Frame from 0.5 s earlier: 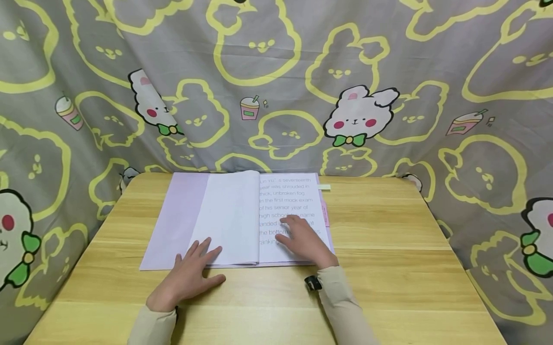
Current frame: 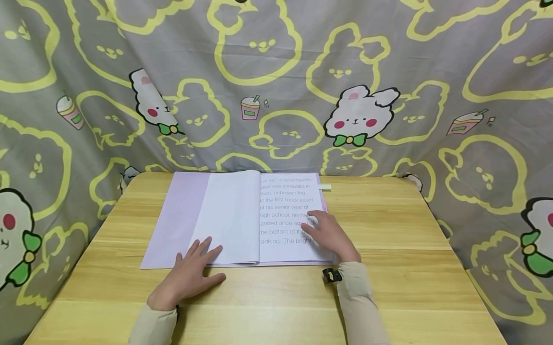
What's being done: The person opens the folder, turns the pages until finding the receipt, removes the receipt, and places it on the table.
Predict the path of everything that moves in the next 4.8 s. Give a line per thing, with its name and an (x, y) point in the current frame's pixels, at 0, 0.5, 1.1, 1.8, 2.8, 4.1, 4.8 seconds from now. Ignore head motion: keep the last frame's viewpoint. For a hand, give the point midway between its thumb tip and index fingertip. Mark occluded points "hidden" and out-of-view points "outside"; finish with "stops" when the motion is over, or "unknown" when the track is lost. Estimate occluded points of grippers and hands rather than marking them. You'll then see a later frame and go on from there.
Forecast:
page with large English text: (290, 216) (291, 215) (291, 216) (290, 216) (287, 216) (284, 211) (280, 209)
right hand: (306, 220) (313, 220) (312, 220) (309, 215) (295, 216) (274, 229) (274, 230)

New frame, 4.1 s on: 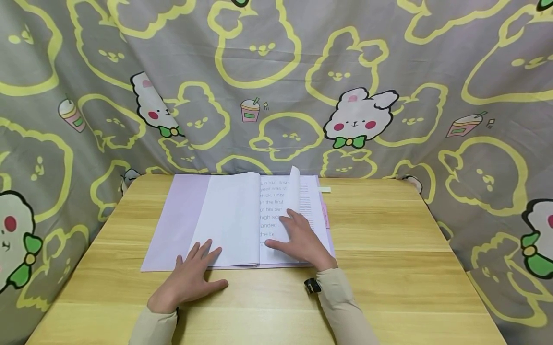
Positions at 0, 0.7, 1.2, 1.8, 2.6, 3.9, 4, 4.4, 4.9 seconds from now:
page with large English text: (283, 213) (280, 211) (274, 213) (264, 215) (244, 216) (231, 220) stops
right hand: (273, 231) (274, 231) (273, 235) (267, 234) (254, 244) (248, 255) (250, 252) (265, 241) (292, 229)

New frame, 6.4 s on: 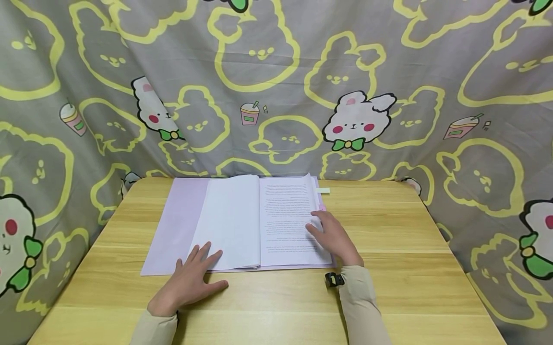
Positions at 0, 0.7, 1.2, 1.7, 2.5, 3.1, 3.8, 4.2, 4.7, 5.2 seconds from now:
page with small dense print: (289, 219) (287, 219) (286, 219) (286, 217) (283, 214) (273, 216) (263, 220) (251, 225) (243, 227) (235, 225)
right hand: (311, 220) (304, 220) (300, 223) (293, 223) (286, 228) (279, 232) (272, 236) (265, 240) (261, 244) (256, 248)

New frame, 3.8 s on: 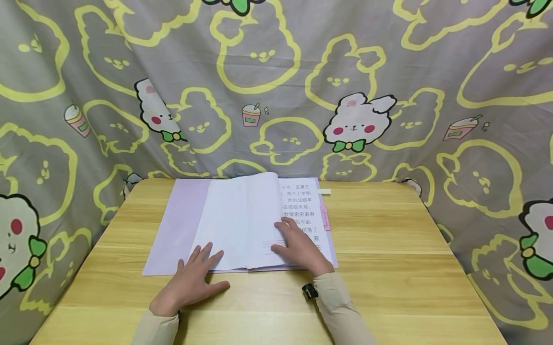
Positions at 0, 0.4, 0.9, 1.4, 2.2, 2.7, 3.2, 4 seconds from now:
page with small dense print: (264, 220) (252, 225) (244, 227) (237, 226) (231, 223) stops
right hand: (273, 237) (266, 240) (262, 244) (257, 248) (251, 255) (257, 249) (287, 233) (313, 225)

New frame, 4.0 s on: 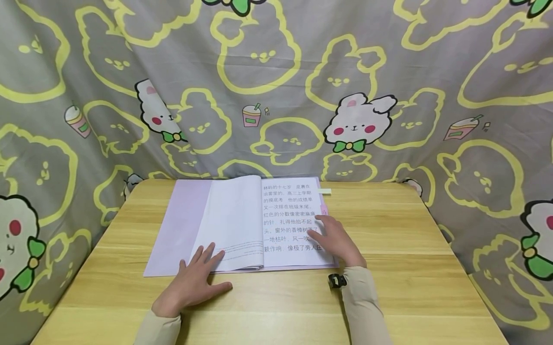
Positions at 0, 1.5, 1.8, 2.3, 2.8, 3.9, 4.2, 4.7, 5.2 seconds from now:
page with large Chinese text: (294, 220) (291, 221) (289, 220) (288, 220) (287, 220) (282, 216) (276, 217) (273, 220) (266, 220)
right hand: (313, 225) (306, 223) (304, 224) (303, 223) (299, 227) (285, 230) (281, 234) (278, 235) (274, 238)

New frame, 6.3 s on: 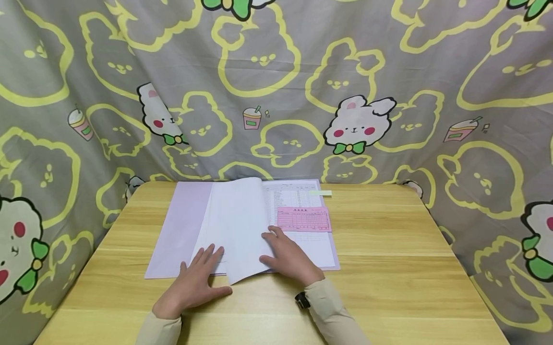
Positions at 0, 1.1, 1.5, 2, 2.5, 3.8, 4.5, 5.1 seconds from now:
pink paper receipt: (304, 219) (304, 219) (304, 219) (304, 219) (304, 216) (307, 220) (326, 220) hidden
right hand: (260, 247) (252, 256) (252, 258) (279, 241) (316, 221) (331, 224) (352, 225) unknown

